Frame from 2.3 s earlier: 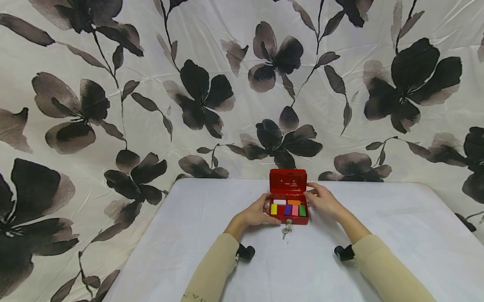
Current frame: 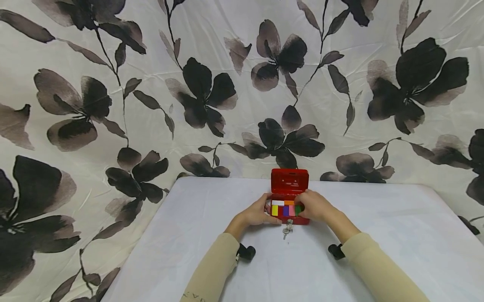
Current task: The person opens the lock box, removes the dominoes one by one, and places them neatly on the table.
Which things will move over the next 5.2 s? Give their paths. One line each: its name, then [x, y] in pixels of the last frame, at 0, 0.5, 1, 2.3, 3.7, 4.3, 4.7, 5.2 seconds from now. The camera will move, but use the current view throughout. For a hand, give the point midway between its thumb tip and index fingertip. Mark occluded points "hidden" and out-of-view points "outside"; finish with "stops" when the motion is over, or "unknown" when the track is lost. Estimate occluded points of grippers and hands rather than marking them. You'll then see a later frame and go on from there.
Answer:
green domino: [298, 210] [298, 210] [297, 210] [306, 200] [321, 202] [318, 202] stops
right hand: [288, 210] [290, 211] [289, 211] [296, 199] [310, 200] [306, 202] stops

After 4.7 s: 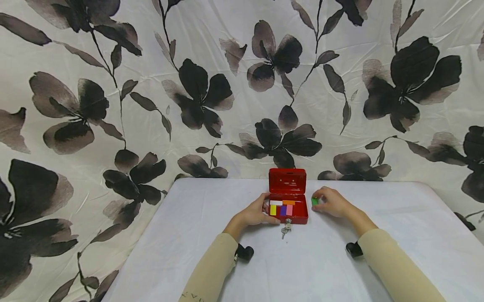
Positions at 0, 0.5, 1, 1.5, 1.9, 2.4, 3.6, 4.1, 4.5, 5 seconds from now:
right hand: [303, 202] [303, 203] [310, 203] [309, 202] [301, 201] [287, 203] [282, 209] stops

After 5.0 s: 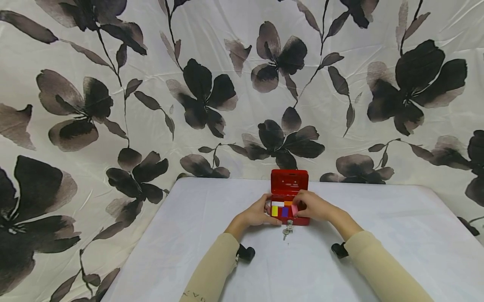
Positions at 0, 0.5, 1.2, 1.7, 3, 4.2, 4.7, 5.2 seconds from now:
pink domino: [295, 210] [295, 209] [301, 204] [309, 205] [326, 205] stops
right hand: [285, 209] [285, 206] [291, 202] [299, 204] [315, 204] stops

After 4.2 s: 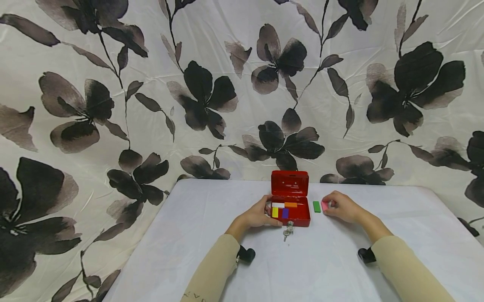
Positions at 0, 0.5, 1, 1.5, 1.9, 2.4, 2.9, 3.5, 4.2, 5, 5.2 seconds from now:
right hand: [314, 206] [314, 207] [315, 206] [321, 208] [319, 207] [308, 205] [291, 204] [281, 209] [277, 212] stops

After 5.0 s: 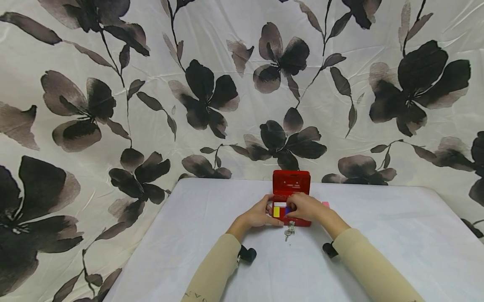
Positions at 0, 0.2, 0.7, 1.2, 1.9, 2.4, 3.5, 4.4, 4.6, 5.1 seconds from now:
purple domino: [288, 211] [288, 210] [289, 209] [294, 206] [310, 206] [325, 206] [337, 205] stops
right hand: [279, 213] [279, 212] [279, 210] [283, 207] [300, 206] [314, 207] [324, 206] stops

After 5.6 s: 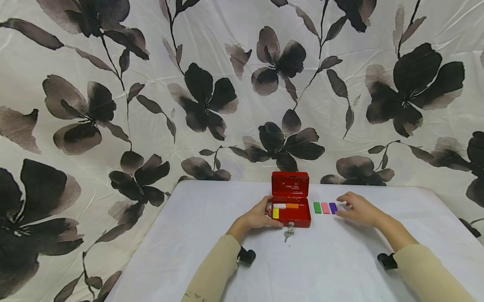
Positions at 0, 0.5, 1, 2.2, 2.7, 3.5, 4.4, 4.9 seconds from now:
right hand: [327, 207] [317, 205] [302, 205] [283, 210] [283, 211] [281, 210] stops

